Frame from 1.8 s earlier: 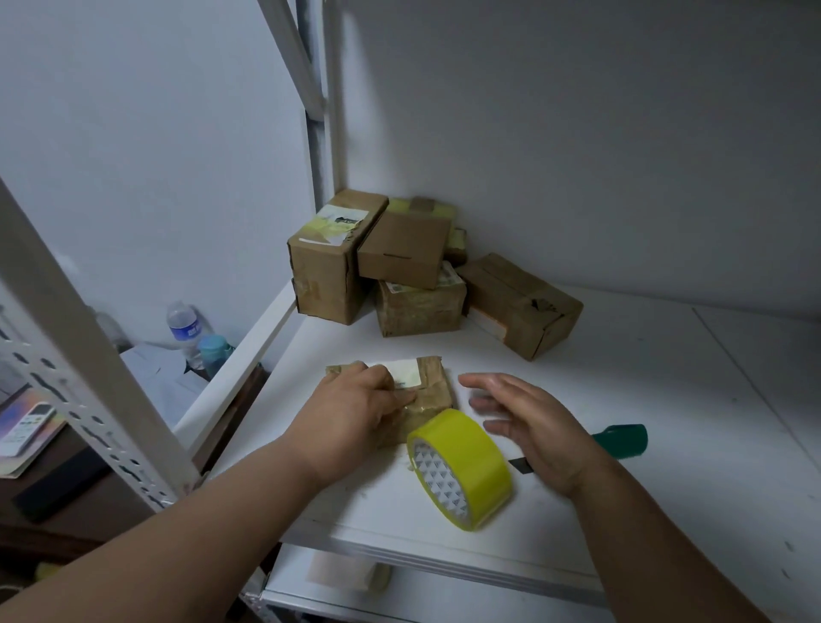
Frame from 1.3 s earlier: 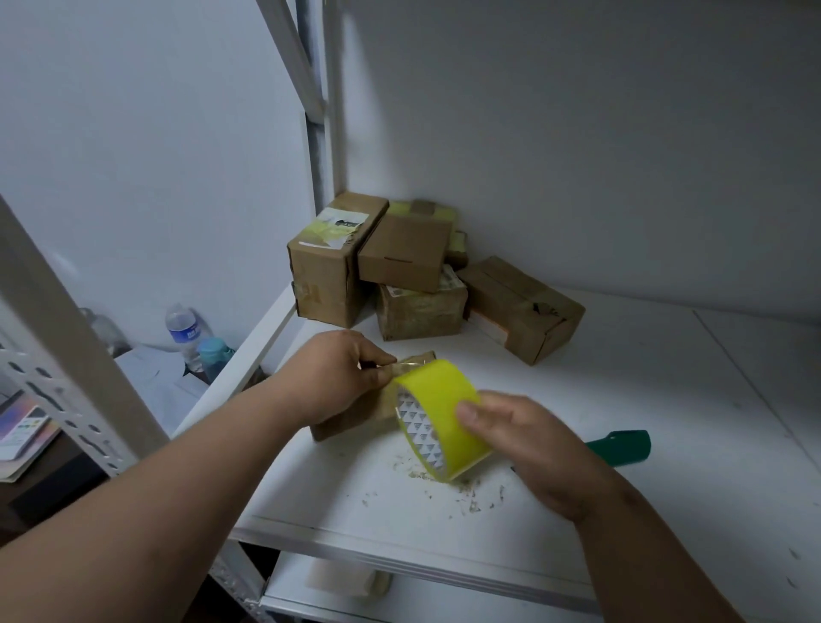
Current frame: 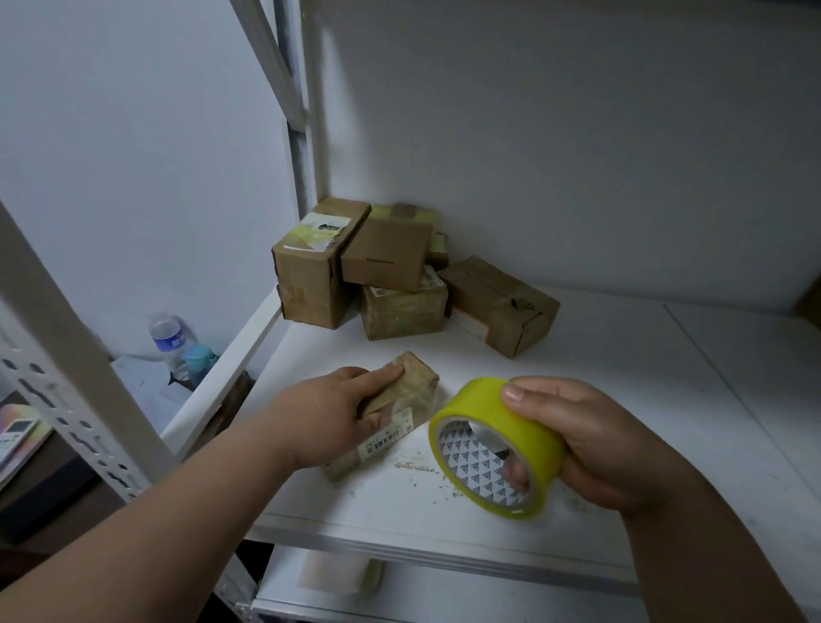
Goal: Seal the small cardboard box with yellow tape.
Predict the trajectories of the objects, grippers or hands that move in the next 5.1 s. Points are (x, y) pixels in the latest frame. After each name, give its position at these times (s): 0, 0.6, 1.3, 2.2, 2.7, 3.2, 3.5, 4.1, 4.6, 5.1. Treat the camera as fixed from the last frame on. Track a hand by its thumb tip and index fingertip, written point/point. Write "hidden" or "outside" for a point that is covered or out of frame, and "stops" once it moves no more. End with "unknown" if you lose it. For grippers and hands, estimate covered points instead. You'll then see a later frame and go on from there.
small taped cardboard box with white label: (382, 415) (404, 409) (369, 419) (385, 408) (398, 411) (362, 421) (359, 420) (357, 411) (353, 418) (338, 434)
roll of yellow tape: (495, 447) (481, 464) (427, 399) (476, 447) (470, 452) (442, 394) (427, 380) (465, 423) (433, 404) (391, 376)
left hand: (389, 408)/(403, 353) (405, 409)/(405, 343) (378, 395)/(389, 366) (396, 437)/(384, 361) (402, 443)/(403, 372) (375, 395)/(405, 351) (408, 451)/(407, 350) (365, 411)/(373, 337) (362, 415)/(355, 360) (387, 443)/(373, 389)
right hand: (490, 392)/(485, 420) (480, 425)/(469, 444) (439, 370)/(432, 383) (467, 401)/(489, 426) (471, 409)/(475, 437) (462, 385)/(444, 390) (444, 351)/(426, 364) (487, 373)/(471, 404) (458, 388)/(443, 384) (409, 366)/(398, 373)

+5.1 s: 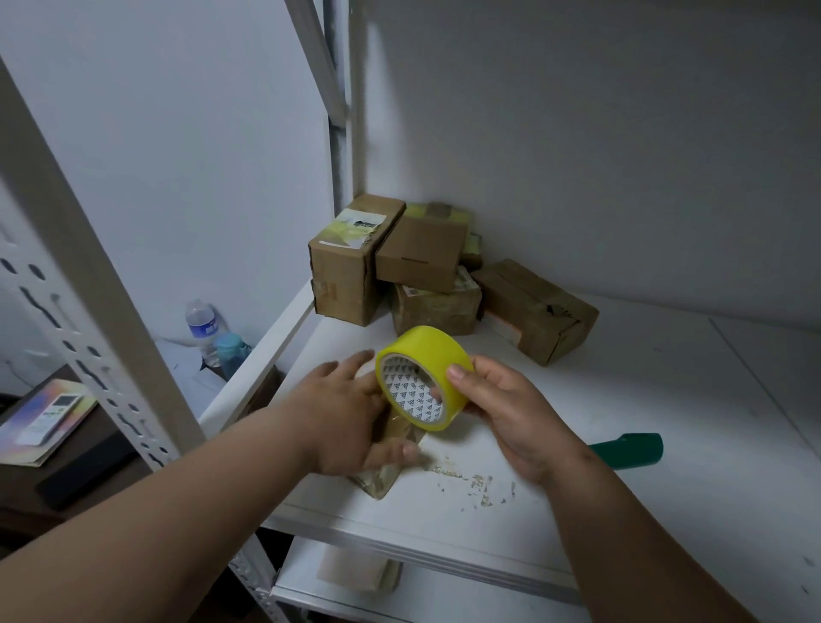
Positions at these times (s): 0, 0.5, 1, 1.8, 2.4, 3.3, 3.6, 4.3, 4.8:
small taped cardboard box with white label: (387, 439) (392, 425) (410, 426) (393, 396) (384, 366) (415, 368) stops
roll of yellow tape: (425, 378) (479, 408) (488, 442) (454, 441) (429, 471) (409, 430) (412, 435) (407, 450) (407, 451)
green utility knife: (612, 453) (612, 453) (612, 453) (612, 453) (612, 453) (598, 459) (589, 452) (518, 400) (487, 394)
left hand: (420, 446)/(403, 389) (417, 456)/(402, 377) (429, 467)/(418, 386) (387, 413)/(407, 364) (358, 376)/(393, 343) (384, 407)/(405, 376) (420, 406)/(432, 357) (430, 394)/(429, 399) (440, 401)/(429, 406)
right hand: (445, 370)/(432, 375) (492, 361)/(472, 376) (502, 402)/(506, 431) (469, 418)/(451, 422) (439, 460)/(417, 456) (585, 463)/(570, 428) (596, 454)/(571, 422) (505, 395)/(493, 383) (481, 386)/(467, 386)

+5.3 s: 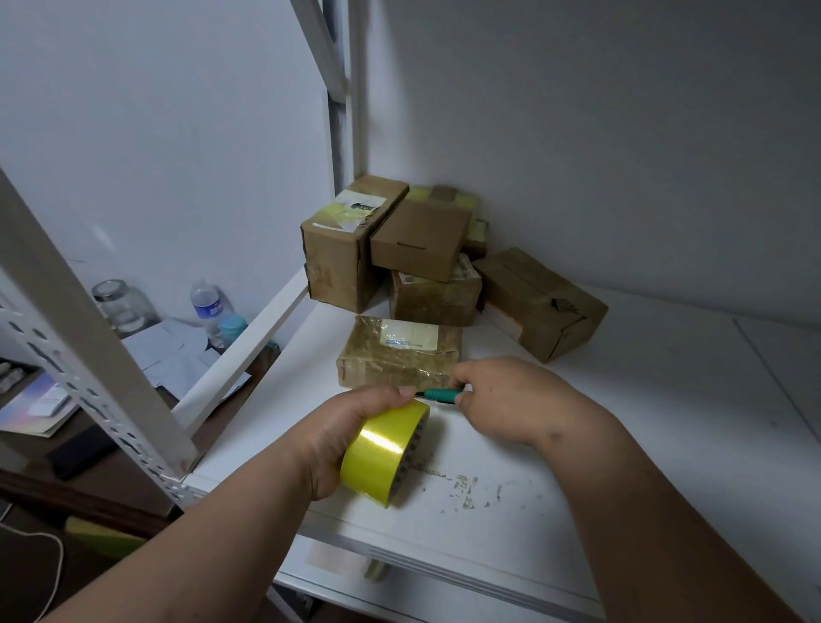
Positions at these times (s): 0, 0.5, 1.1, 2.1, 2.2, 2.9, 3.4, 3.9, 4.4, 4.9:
roll of yellow tape: (385, 451) (376, 452) (364, 467) (347, 481) (348, 487) (360, 494) (348, 484) (359, 480) stops
green utility knife: (452, 396) (464, 408) (534, 454) (562, 466) stops
left hand: (415, 400)/(416, 403) (409, 408)/(412, 406) (391, 436)/(407, 413) (367, 445)/(388, 425) (365, 449)/(388, 427) (369, 434)/(376, 413) (358, 397)/(351, 389) (367, 398)/(370, 406) (349, 394)/(346, 405) (345, 397)/(341, 407)
right hand: (459, 392)/(447, 393) (476, 400)/(462, 400) (537, 455)/(525, 430) (444, 384)/(440, 363) (417, 403)/(415, 411) (379, 400)/(375, 416) (356, 409)/(367, 405) (371, 399)/(376, 375) (355, 395)/(366, 370) (353, 393)/(356, 367)

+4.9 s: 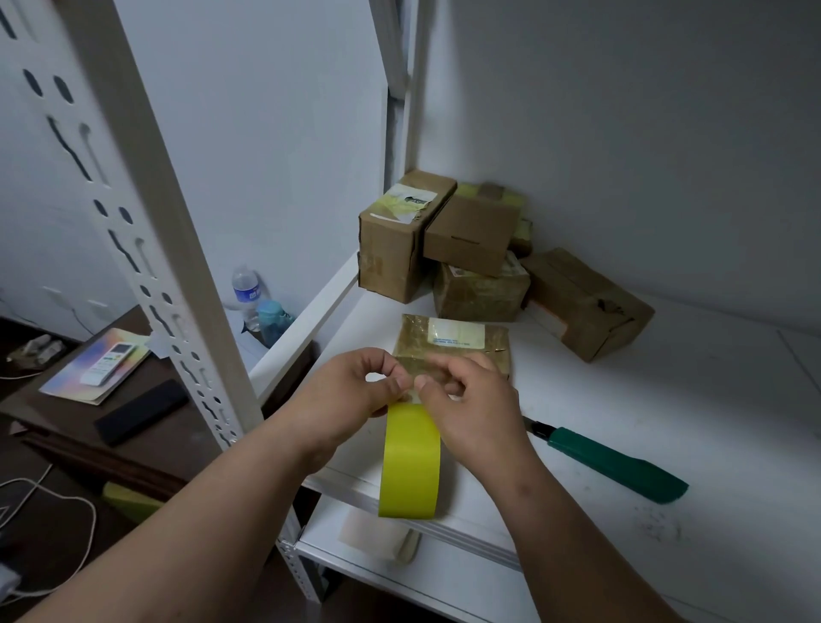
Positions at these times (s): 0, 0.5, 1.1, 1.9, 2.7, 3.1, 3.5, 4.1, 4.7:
roll of yellow tape: (410, 460) (404, 471) (405, 473) (379, 450) (377, 415) (383, 434) (414, 449) (414, 449) (416, 422)
left hand: (409, 379)/(409, 388) (410, 385)/(411, 394) (411, 386)/(412, 395) (372, 365)/(370, 376) (345, 381)/(350, 381) (349, 387)/(345, 363) (342, 376)/(346, 373) (437, 384)/(437, 334) (403, 356)/(414, 310)
right hand: (416, 375)/(417, 352) (408, 385)/(411, 377) (414, 387)/(422, 384) (403, 370)/(411, 357) (361, 379)/(382, 352) (370, 380)/(376, 364) (503, 364)/(494, 360) (457, 368)/(472, 331) (413, 450)/(392, 367)

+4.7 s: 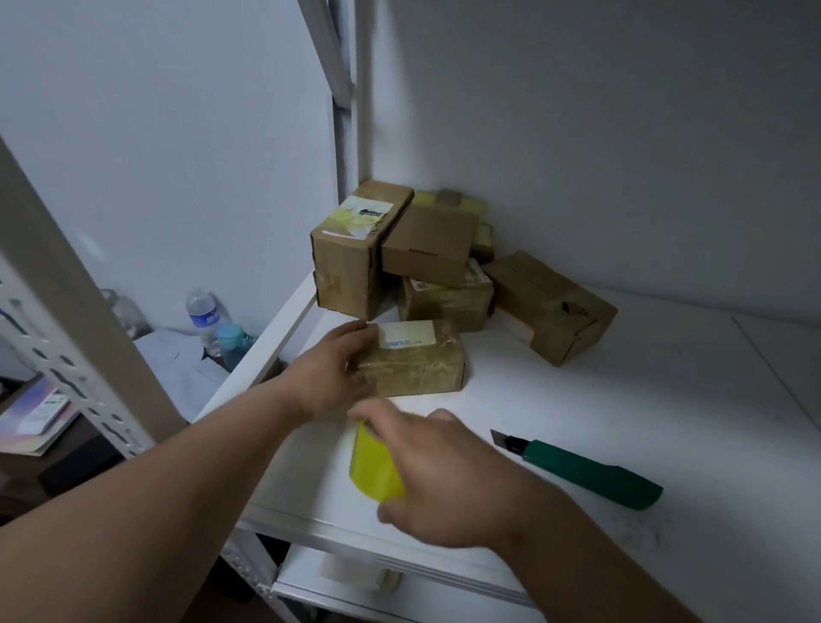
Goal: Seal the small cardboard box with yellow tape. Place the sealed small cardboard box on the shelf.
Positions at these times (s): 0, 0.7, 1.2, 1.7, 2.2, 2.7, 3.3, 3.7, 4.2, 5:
small taped cardboard box with white label: (405, 357) (421, 358) (427, 353) (437, 354) (569, 368) outside outside outside outside outside
roll of yellow tape: (378, 462) (401, 472) stops
left hand: (368, 379)/(377, 329) (414, 347)/(410, 322) (428, 370)/(419, 338) (435, 375)/(410, 322) (549, 412)/(506, 313) (707, 508)/(729, 401) outside outside outside outside
right hand: (379, 490)/(350, 402) (463, 353)/(453, 331) (464, 372)/(442, 345) (469, 375)/(447, 343) (560, 389)/(561, 342) (762, 525)/outside outside outside outside outside

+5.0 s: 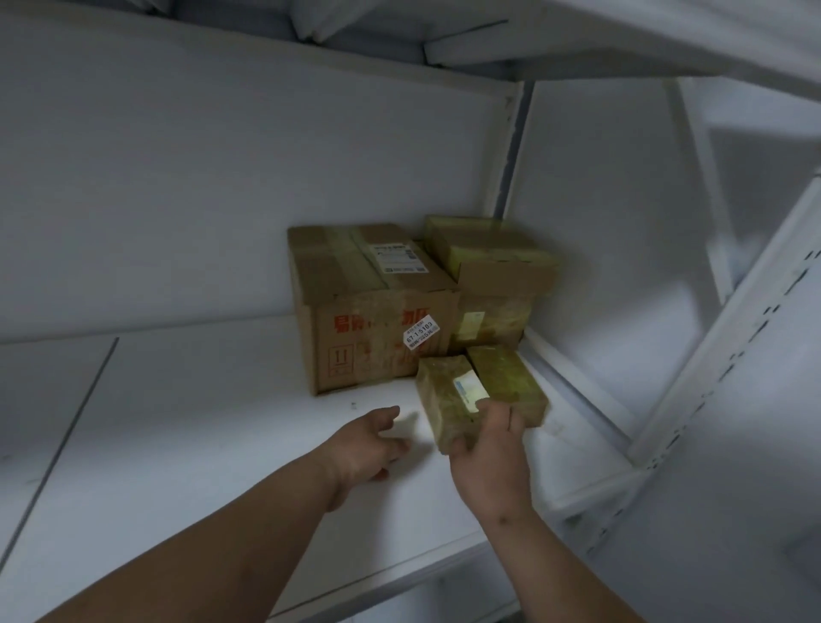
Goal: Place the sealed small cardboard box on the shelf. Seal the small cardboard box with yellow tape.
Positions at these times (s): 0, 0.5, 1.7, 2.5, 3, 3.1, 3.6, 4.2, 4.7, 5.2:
small taped cardboard box with white label: (455, 401) (396, 425) hidden hidden hidden hidden hidden hidden hidden hidden
left hand: (408, 439)/(398, 401) (86, 475)/(102, 435) outside outside outside outside unknown
right hand: (458, 435)/(475, 402) (150, 492)/(151, 459) outside outside outside outside outside outside outside outside

